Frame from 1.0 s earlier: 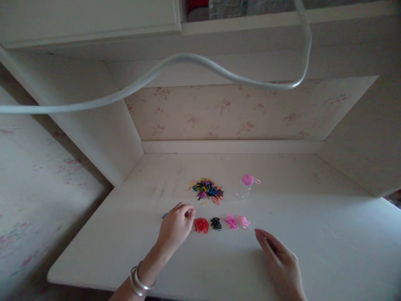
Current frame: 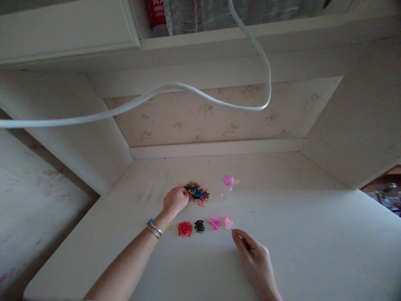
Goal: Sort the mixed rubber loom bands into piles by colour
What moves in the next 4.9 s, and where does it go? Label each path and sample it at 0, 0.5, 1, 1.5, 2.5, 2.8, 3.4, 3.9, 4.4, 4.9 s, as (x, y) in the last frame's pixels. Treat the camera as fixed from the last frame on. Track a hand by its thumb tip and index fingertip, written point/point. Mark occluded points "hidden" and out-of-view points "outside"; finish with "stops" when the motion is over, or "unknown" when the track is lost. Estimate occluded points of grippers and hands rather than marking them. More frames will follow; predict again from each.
red loom band: hidden hidden hidden hidden (198, 205) (198, 204) (193, 209) (181, 228) hidden hidden
blue loom band: hidden (164, 198) (148, 224) hidden hidden hidden hidden hidden hidden hidden
left hand: (187, 194)/(187, 195) (164, 198)/(165, 203) (146, 223)/(147, 227) (140, 223)/(142, 225) (133, 234)/(136, 233) (132, 234)/(136, 237) (134, 234)/(139, 234) (135, 234)/(140, 233) (150, 234)/(154, 236) (199, 207)/(199, 208)
right hand: (234, 235)/(231, 235) (233, 237)/(231, 236) (232, 238)/(232, 237) (232, 238)/(232, 236) (206, 209)/(206, 212) (202, 205)/(203, 206) (197, 213)/(200, 221) (186, 227)/(188, 235) (224, 225)/(226, 229) (240, 232)/(240, 234)

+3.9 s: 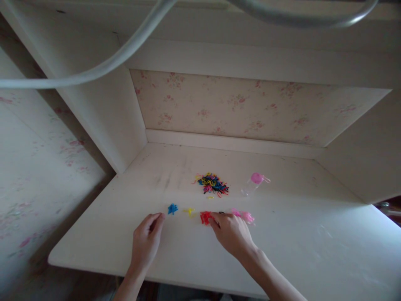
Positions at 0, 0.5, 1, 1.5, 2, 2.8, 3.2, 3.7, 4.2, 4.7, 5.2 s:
red loom band: hidden hidden hidden hidden (212, 218) (212, 220) (209, 219) (199, 224) hidden hidden hidden
left hand: (164, 217)/(165, 216) (181, 219)/(182, 221) (225, 200)/(224, 200) (221, 194)/(221, 195) (211, 220)/(212, 223) (212, 220)/(212, 223) (207, 218)/(207, 220) (195, 230)/(196, 226) (200, 224)/(202, 223) (187, 234)/(188, 231) (185, 238)/(187, 236)
right hand: (214, 217)/(214, 224) (255, 221)/(251, 224) (269, 229)/(264, 231) (271, 229)/(264, 230) (268, 230)/(263, 232) (268, 232)/(264, 233) (269, 231)/(264, 232) (268, 232)/(263, 233) (269, 232)/(263, 232) (242, 213)/(238, 214) (221, 191)/(221, 194)

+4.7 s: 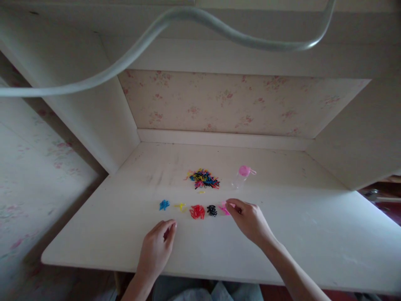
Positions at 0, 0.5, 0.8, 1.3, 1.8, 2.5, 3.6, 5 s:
black loom band: hidden hidden (211, 185) (216, 209) (216, 218) hidden hidden hidden
left hand: (175, 227)/(177, 225) (174, 231)/(177, 229) (174, 230)/(177, 228) (176, 231)/(179, 229) (177, 232)/(179, 229) (207, 192)/(205, 193) (211, 188)/(210, 190) (212, 211)/(213, 214)
right hand: (228, 204)/(226, 206) (211, 185)/(211, 188) (212, 184)/(213, 188) (220, 211)/(219, 214) (221, 221)/(218, 220) (247, 228)/(241, 225) stops

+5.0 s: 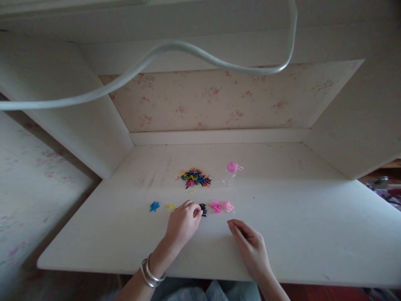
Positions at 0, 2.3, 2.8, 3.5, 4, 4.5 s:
pink loom band: hidden (211, 191) (206, 203) (211, 204) hidden hidden
right hand: (230, 226)/(226, 222) (215, 195)/(214, 198) (211, 205)/(211, 211) (216, 205)/(213, 209) (248, 215)/(247, 214) (247, 216)/(245, 216)

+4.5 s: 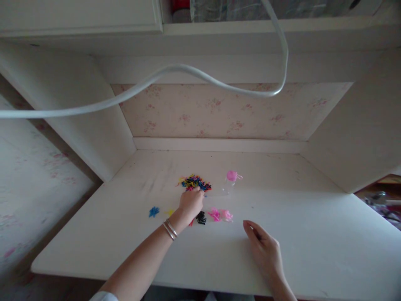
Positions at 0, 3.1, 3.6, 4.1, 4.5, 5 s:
yellow loom band: (191, 198) (191, 198) (191, 197) (181, 205) (171, 212) hidden
blue loom band: (205, 196) (159, 215) stops
left hand: (202, 197)/(202, 199) (153, 217)/(154, 216) (158, 224)/(160, 220) (168, 228)/(172, 218) (161, 226)/(165, 226) (160, 225)/(164, 226)

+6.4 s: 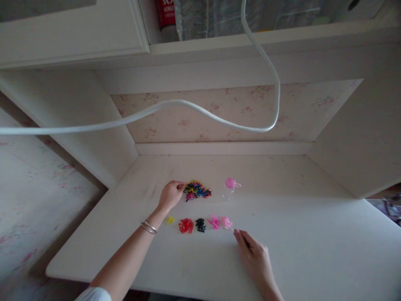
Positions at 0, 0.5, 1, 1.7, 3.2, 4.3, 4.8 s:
left hand: (184, 185)/(186, 185) (180, 189)/(181, 190) (179, 190)/(181, 190) (178, 192)/(179, 193) (156, 230)/(161, 228) stops
right hand: (237, 234)/(235, 241) (235, 235)/(234, 242) (235, 235)/(234, 243) (234, 235)/(232, 241) (191, 191)/(192, 189) (175, 214)/(178, 221) (173, 223)/(174, 230)

